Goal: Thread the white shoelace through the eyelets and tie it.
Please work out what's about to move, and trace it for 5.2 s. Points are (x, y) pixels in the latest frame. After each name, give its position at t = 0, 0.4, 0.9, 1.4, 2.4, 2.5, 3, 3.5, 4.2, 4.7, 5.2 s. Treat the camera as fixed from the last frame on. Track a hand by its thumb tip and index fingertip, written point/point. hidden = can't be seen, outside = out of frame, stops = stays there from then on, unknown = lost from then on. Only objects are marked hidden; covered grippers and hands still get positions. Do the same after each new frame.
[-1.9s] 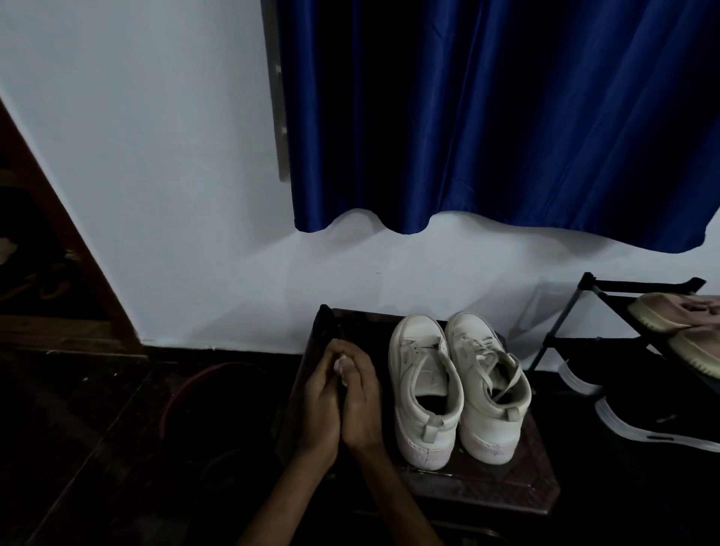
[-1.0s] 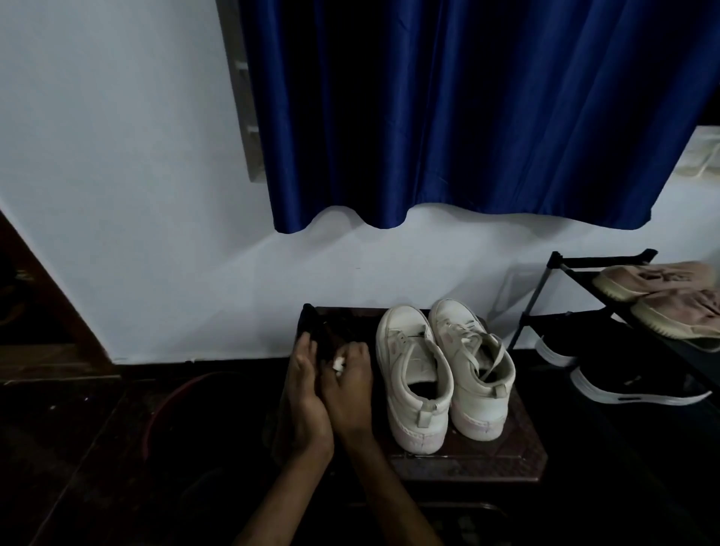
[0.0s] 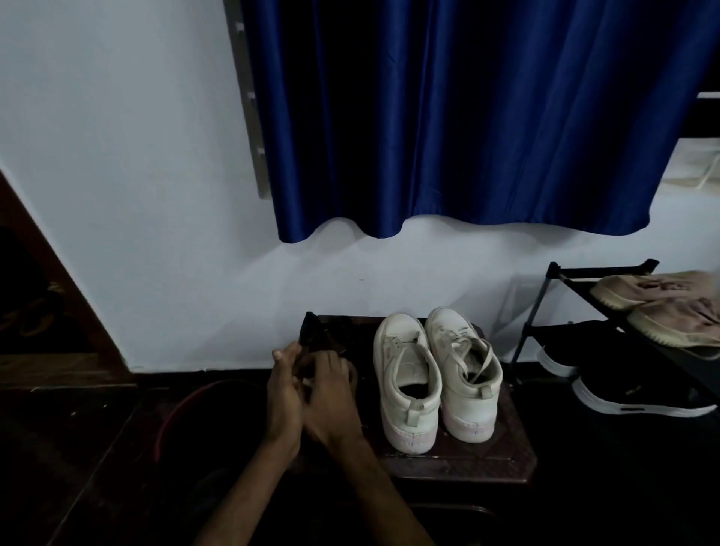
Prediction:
white sneaker's shoelace: (465, 347) (465, 347) (455, 364) (464, 364) (472, 365) (462, 348) (455, 355) (456, 358) stops
white sneaker: (464, 375) (464, 375) (464, 375) (464, 375) (464, 375) (464, 375) (464, 375) (464, 375) (472, 394) stops
left hand: (281, 349)/(300, 342) (394, 322)/(400, 311) (470, 358)/(464, 348) (484, 380)/(487, 368) (442, 280)/(452, 298) (396, 252)/(400, 277) (457, 334)/(451, 327) (478, 349)/(475, 347) (472, 351)/(474, 354) (461, 344)/(466, 346) (474, 347)/(481, 343)
right hand: (297, 382)/(303, 370) (421, 297)/(403, 285) (470, 368)/(462, 345) (485, 379)/(476, 361) (612, 264)/(602, 290) (613, 263)/(602, 288) (523, 372)/(539, 395) (500, 361)/(478, 350) (491, 374)/(472, 345) (491, 378)/(475, 345) (487, 389)/(477, 351)

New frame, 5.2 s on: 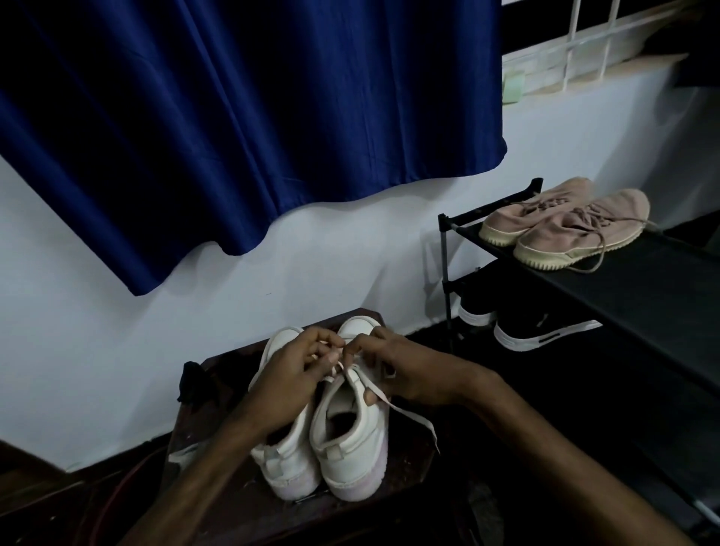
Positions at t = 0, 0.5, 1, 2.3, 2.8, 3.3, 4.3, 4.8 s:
white sneaker's shoelace: (348, 366) (334, 358) (335, 366) (326, 362) (316, 353) (310, 356) (326, 368) (341, 365)
left hand: (337, 355)/(342, 349) (309, 344)/(312, 351) (338, 356)/(341, 359) (318, 345)/(333, 335) (219, 323)/(233, 320) (213, 345)/(222, 347) (340, 398)/(341, 356) (349, 406)/(336, 357)
right hand: (359, 398)/(343, 358) (361, 390)/(344, 358) (367, 380)/(344, 360) (355, 398)/(340, 362) (359, 400)/(342, 363) (333, 378)/(340, 365) (346, 366)/(338, 367) (343, 315)/(350, 341)

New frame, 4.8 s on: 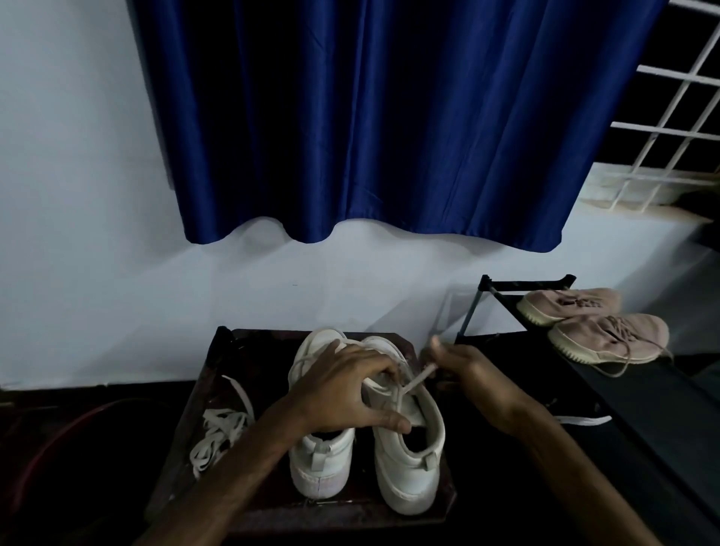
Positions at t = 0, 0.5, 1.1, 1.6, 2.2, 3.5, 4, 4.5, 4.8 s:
white sneaker's shoelace: (408, 386) (412, 374) (406, 377) (392, 385) (430, 386) (397, 388) (386, 375) (401, 387) (379, 369)
left hand: (414, 428)/(402, 376) (415, 421)/(401, 373) (413, 423)/(402, 374) (412, 421)/(399, 373) (392, 404)/(388, 380) (404, 399)/(399, 386) (375, 366)/(375, 363) (400, 375)/(401, 370) (367, 345)/(367, 354)
right hand: (424, 341)/(423, 367) (435, 356)/(434, 353) (417, 363)/(419, 365) (402, 387)/(396, 383) (457, 285)/(449, 288) (408, 419)/(395, 373) (407, 425)/(393, 375) stops

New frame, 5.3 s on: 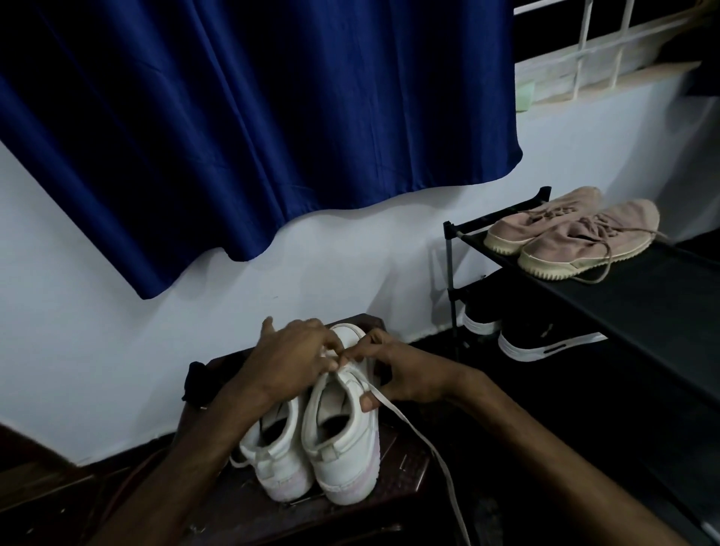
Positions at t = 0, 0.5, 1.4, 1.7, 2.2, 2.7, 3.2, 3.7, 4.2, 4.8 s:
white sneaker's shoelace: (338, 360) (325, 354) (324, 359) (314, 368) (337, 367) (311, 363) (308, 373) (318, 363) (326, 370) (337, 353)
left hand: (337, 354)/(343, 346) (279, 339)/(291, 333) (269, 351)/(273, 337) (265, 346)/(270, 343) (335, 362)/(333, 363) (256, 341)/(261, 343) (223, 338)/(232, 334) (316, 354)/(332, 357) (313, 362)/(334, 364) (301, 356)/(332, 363)
right hand: (355, 407)/(333, 362) (356, 406)/(334, 361) (357, 405)/(336, 361) (355, 406)/(334, 363) (355, 408)/(334, 363) (354, 407)/(334, 363) (342, 390)/(336, 362) (329, 387)/(326, 373) (327, 366)/(333, 370) (356, 339)/(344, 347)

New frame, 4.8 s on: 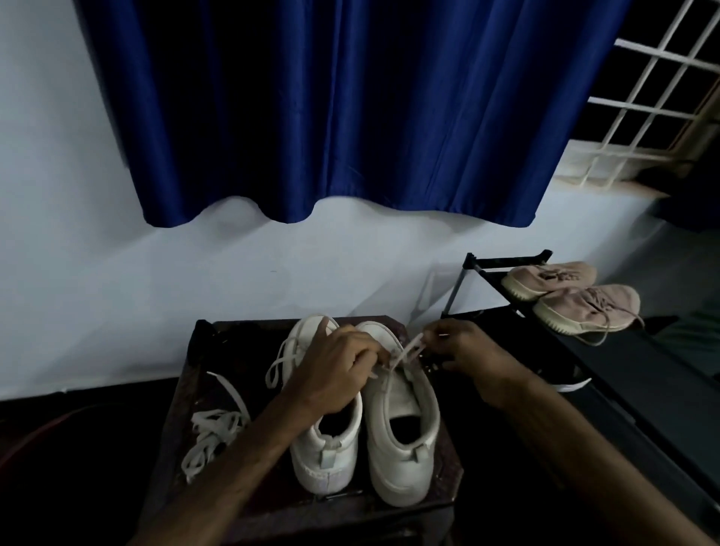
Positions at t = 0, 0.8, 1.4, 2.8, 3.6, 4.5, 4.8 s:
white sneaker's shoelace: (403, 355) (405, 360) (381, 369) (380, 364) (413, 368) stops
left hand: (373, 350)/(387, 362) (362, 347)/(369, 358) (352, 348)/(362, 341) (354, 346)/(366, 354) (388, 351)/(372, 364) (399, 367)/(401, 362) (406, 376)/(404, 369)
right hand: (422, 346)/(416, 350) (419, 344)/(415, 346) (396, 371)/(387, 371) (390, 368)/(381, 363) (433, 325)/(427, 328) (412, 368)/(420, 371) (413, 354)/(413, 360)

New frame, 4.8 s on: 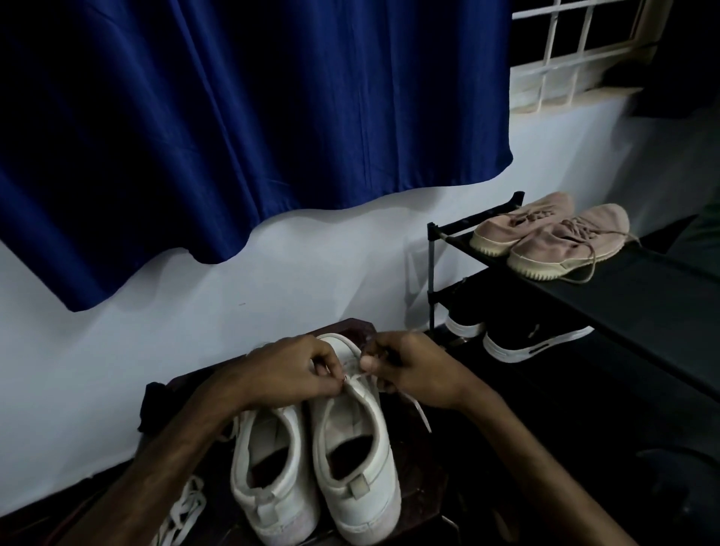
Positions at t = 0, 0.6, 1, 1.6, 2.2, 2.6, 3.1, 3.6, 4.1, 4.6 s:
white sneaker's shoelace: (354, 378) (329, 382) (326, 381) (330, 382) (348, 376) (352, 376) (330, 372) (339, 376) (332, 376) (322, 368)
left hand: (343, 390)/(349, 380) (342, 420)/(322, 380) (329, 416)/(313, 386) (329, 413)/(316, 380) (344, 369)/(342, 369) (339, 352)/(338, 357) (309, 354)/(301, 354) (329, 349)/(334, 346) (329, 356)/(340, 348) (225, 331)/(244, 317)
right hand: (358, 360)/(363, 365) (345, 388)/(351, 364) (341, 358)/(335, 353) (339, 373)/(335, 374) (364, 367)/(348, 369) (355, 374)/(345, 364) (358, 372)/(335, 362) (361, 373)/(338, 364) (352, 375)/(335, 362) (354, 373)/(336, 364)

